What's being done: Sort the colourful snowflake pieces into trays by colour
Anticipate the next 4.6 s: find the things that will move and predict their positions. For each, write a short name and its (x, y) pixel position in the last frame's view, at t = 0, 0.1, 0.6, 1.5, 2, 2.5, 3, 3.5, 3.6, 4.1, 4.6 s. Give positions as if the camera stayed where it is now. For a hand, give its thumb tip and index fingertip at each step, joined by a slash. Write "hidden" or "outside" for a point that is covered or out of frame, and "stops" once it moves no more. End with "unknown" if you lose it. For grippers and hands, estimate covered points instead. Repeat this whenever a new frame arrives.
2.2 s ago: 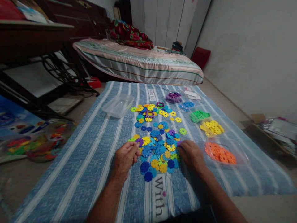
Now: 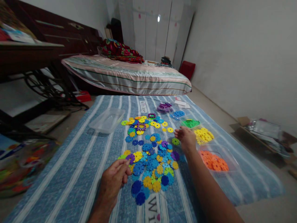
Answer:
yellow snowflake piece: (190, 122) (191, 120) (191, 120) (191, 120) (191, 120) (191, 120) (191, 120) (191, 120) (191, 120) (194, 120) (197, 121)
yellow snowflake piece: (138, 156) (138, 156) (138, 156) (138, 156) (138, 161) (153, 152) (189, 119) stops
left hand: (130, 161)/(129, 164) (131, 161)/(129, 164) (132, 162)/(131, 164) (131, 162)/(130, 165) (131, 163)/(130, 165) (131, 162)/(130, 164) (131, 161)/(129, 163) (131, 161)/(129, 163) (131, 161)/(129, 164) (128, 158)/(125, 161) (114, 134)/(112, 135)
right hand: (181, 125)/(182, 128) (179, 130)/(179, 132) (174, 148)/(173, 150) (139, 163)/(139, 158) (140, 163)/(142, 166) (157, 148)/(156, 154) (180, 123)/(179, 126) (173, 124)/(172, 129) (180, 119)/(179, 121) (185, 122)/(188, 123) (195, 119)/(197, 120)

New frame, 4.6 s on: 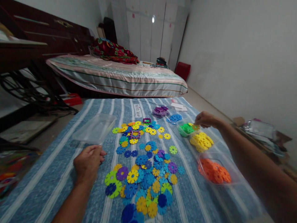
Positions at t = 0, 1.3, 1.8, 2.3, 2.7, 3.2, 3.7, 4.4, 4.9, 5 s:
yellow snowflake piece: (191, 125) hidden hidden (200, 122) hidden hidden hidden hidden hidden hidden
left hand: (103, 147)/(101, 148) (106, 147)/(104, 147) (107, 147)/(106, 147) stops
right hand: (193, 125)/(197, 126) (191, 125)/(189, 123) (194, 124)/(190, 121) (203, 119)/(201, 117) (203, 130)/(202, 130) (188, 154)/(186, 158) (156, 176)/(155, 168) (154, 185)/(154, 172) (151, 185)/(152, 176) (150, 184)/(151, 182)

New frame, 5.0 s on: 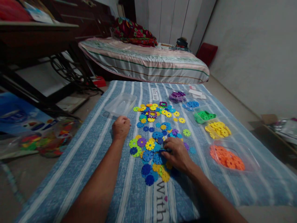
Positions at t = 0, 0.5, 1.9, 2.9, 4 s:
blue snowflake piece: hidden hidden hidden (163, 156) (191, 99)
right hand: (162, 152)/(163, 151) (166, 152)/(167, 154) (184, 127)/(185, 128) (163, 165)/(163, 157) (184, 116)/(186, 120)

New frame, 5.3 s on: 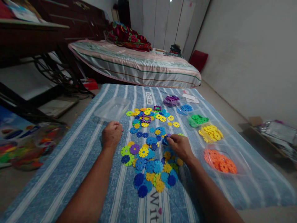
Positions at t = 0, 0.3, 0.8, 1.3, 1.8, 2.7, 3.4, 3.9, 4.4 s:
right hand: (168, 139)/(169, 144) (181, 108)/(181, 113) (165, 138)/(164, 140) (152, 156)/(150, 154) (152, 167)/(153, 159) (163, 140)/(167, 145) (165, 129)/(166, 132) (140, 172)/(140, 159) (146, 153)/(149, 158)

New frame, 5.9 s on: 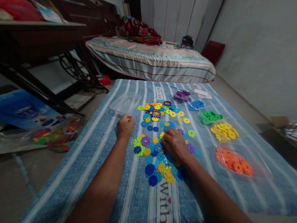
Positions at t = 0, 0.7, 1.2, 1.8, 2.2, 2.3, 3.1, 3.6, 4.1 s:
yellow snowflake piece: (163, 135) (163, 135) (163, 135) (163, 135) (163, 135) (169, 133) (168, 134) (169, 136) (169, 141)
blue snowflake piece: hidden (158, 147) (174, 126) hidden hidden hidden hidden hidden hidden
right hand: (162, 142)/(164, 142) (156, 151)/(159, 149) (178, 122)/(179, 130) (183, 123)/(182, 126) (170, 134)/(170, 135) (166, 136)/(168, 136) (165, 137)/(165, 136) (165, 138)/(165, 136) (168, 139)/(171, 140)

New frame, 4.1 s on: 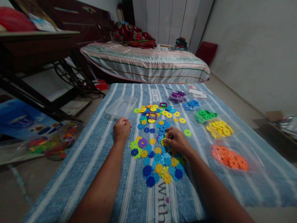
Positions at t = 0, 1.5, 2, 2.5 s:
yellow snowflake piece: (165, 142) (169, 134) stops
right hand: (165, 140)/(167, 140) (172, 143)/(171, 144) (162, 143)/(163, 138) (182, 135)/(181, 133)

